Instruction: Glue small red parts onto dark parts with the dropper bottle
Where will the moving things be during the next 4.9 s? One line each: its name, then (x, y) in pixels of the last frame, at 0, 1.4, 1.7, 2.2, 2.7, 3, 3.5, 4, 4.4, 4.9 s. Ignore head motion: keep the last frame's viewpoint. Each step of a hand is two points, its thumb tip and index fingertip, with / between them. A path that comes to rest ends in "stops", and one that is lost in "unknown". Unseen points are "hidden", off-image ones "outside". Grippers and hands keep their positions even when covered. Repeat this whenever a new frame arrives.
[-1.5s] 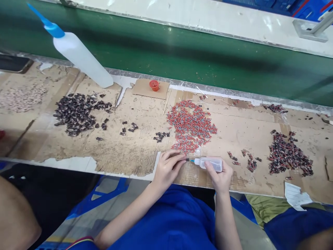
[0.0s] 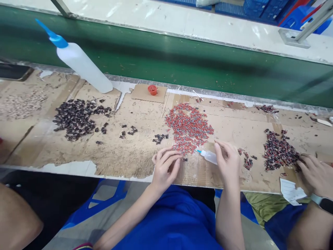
small clear dropper bottle with blue tip: (210, 157) (213, 160) (213, 160) (213, 160) (213, 160) (213, 160) (213, 160) (212, 160) (225, 167) (217, 168)
small dark part: (185, 160) (191, 170) (190, 173) (191, 172) (194, 171) (195, 169) (207, 166) (217, 166) (225, 166) (235, 166)
small red part: hidden (194, 171) (193, 173) (193, 172) (196, 171) (197, 169) (210, 166) (218, 166) (225, 165) (233, 165)
left hand: (178, 158)/(182, 157) (189, 169)/(190, 172) (187, 172)/(189, 176) (190, 177)/(191, 173) (195, 177)/(195, 170) (197, 176)/(196, 169) (193, 170)/(191, 154) (167, 135)/(168, 135) (170, 140)/(171, 140) (187, 165)/(189, 163)
right hand: (214, 145)/(211, 143) (194, 173)/(194, 174) (194, 175)/(192, 177) (195, 175)/(194, 175) (198, 174)/(197, 174) (198, 173)/(198, 172) (214, 168)/(214, 165) (209, 164)/(215, 155) (220, 169)/(225, 165) (213, 166)/(211, 163)

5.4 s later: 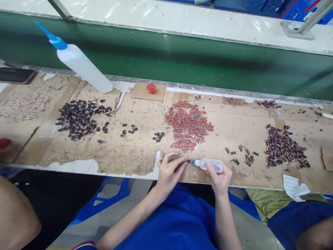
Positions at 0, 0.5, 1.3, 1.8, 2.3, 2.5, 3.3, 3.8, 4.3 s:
small dark part: (188, 161) (188, 161) (188, 160) (186, 165) (186, 159) (190, 159) (193, 161) (197, 164) hidden
small red part: hidden hidden hidden hidden (195, 152) (193, 157) (195, 161) (198, 163) hidden
left hand: (184, 162)/(187, 159) (184, 161)/(187, 160) (185, 161)/(188, 158) (182, 164)/(187, 164) (183, 162)/(189, 158) (186, 163)/(192, 159) (191, 163)/(196, 161) (195, 166)/(200, 166) (158, 141)/(163, 140)
right hand: (206, 162)/(204, 163) (208, 161)/(206, 161) (205, 164)/(209, 156) (203, 140)/(201, 142) (198, 151)/(197, 151) (193, 159)/(193, 159) (195, 162)/(193, 163) (198, 165)/(198, 160) (221, 160)/(223, 154)

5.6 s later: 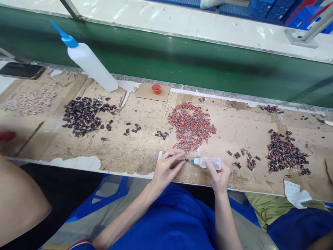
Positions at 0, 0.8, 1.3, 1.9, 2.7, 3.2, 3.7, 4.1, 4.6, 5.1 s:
small clear dropper bottle with blue tip: (208, 162) (206, 161) (210, 165) (214, 167) (214, 167) (214, 167) (214, 167) (210, 171) (215, 168) (222, 169)
small dark part: (187, 160) (187, 160) (185, 159) (171, 156) (186, 158) (194, 162) (214, 162) hidden hidden hidden
small red part: hidden hidden hidden hidden (188, 157) (196, 161) (216, 162) hidden hidden hidden
left hand: (183, 161)/(187, 153) (184, 161)/(187, 155) (182, 160)/(185, 157) (167, 157)/(173, 156) (182, 163)/(187, 161) (193, 165)/(195, 164) (195, 160)/(196, 150) (163, 133)/(169, 132) (169, 140)/(178, 141) (186, 161)/(187, 160)
right hand: (205, 160)/(202, 160) (203, 160)/(201, 159) (206, 167)/(210, 161) (182, 156)/(182, 154) (189, 160)/(186, 157) (195, 164)/(192, 162) (218, 163)/(217, 159) (205, 173)/(212, 158) (211, 169)/(211, 161) (217, 167)/(216, 161)

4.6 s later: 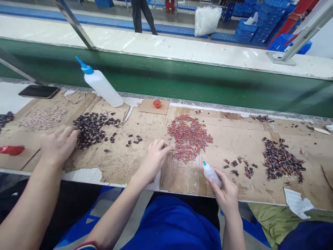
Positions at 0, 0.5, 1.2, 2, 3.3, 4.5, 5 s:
small clear dropper bottle with blue tip: (212, 175) (218, 176) (206, 172) (207, 172) stops
small dark part: hidden (186, 170) (186, 169) (187, 169) (188, 166) (191, 172) (215, 165)
small red part: hidden hidden hidden hidden (192, 164) (193, 172) (217, 166)
left hand: (168, 150)/(176, 151) (184, 170)/(185, 169) (183, 170)/(185, 166) (183, 170)/(185, 168) (184, 168)/(187, 166) (189, 174)/(192, 173) (184, 162)/(186, 157)
right hand: (209, 177)/(209, 169) (214, 175)/(213, 170) (202, 169)/(201, 170) (204, 167)/(202, 171) (194, 164)/(192, 162) (194, 174)/(192, 174) (218, 170)/(216, 165)

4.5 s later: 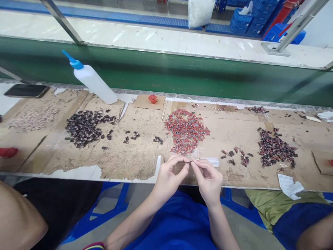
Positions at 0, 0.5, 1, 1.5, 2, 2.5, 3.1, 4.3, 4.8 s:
small clear dropper bottle with blue tip: (210, 162) (210, 162) (210, 162) (210, 162) (208, 162) (201, 173) (212, 169) (202, 160) (204, 159)
small dark part: (190, 162) (212, 155) (232, 145) (236, 146) hidden hidden hidden hidden hidden
small red part: (191, 162) (214, 155) (233, 146) (238, 148) hidden hidden hidden hidden hidden
left hand: (187, 164)/(190, 163) (182, 153)/(184, 148) (152, 140)/(164, 137) (157, 139)/(163, 140) (181, 162)/(184, 162) (179, 162)/(182, 157) stops
right hand: (192, 164)/(190, 164) (215, 159)/(213, 155) (232, 152)/(229, 146) (236, 148)/(234, 145) (211, 161)/(213, 155) (203, 166)/(202, 158) (208, 171)/(213, 166) (200, 158)/(199, 159) (203, 158)/(202, 159)

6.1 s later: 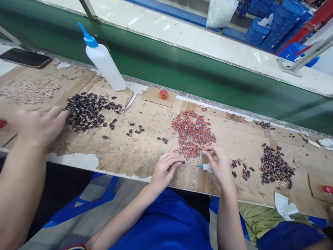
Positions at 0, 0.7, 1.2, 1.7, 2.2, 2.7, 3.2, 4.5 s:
small clear dropper bottle with blue tip: (208, 167) (208, 167) (208, 167) (208, 167) (208, 167) (221, 172) (227, 174) (207, 163)
small dark part: (183, 162) (190, 163) (192, 166) (195, 172) hidden hidden hidden hidden
small red part: (202, 151) (196, 161) (194, 165) (196, 171) hidden hidden hidden hidden
left hand: (181, 162)/(186, 162) (188, 164)/(191, 162) (190, 167)/(193, 166) (192, 174)/(195, 173) (178, 154)/(183, 146) (158, 141)/(165, 141) (185, 164)/(188, 163) (183, 163)/(186, 161)
right hand: (203, 150)/(201, 153) (197, 164)/(195, 161) (194, 168)/(192, 166) (197, 175)/(196, 171) (230, 168)/(230, 164) (214, 173)/(216, 166) (222, 170)/(218, 168) (205, 162)/(202, 165)

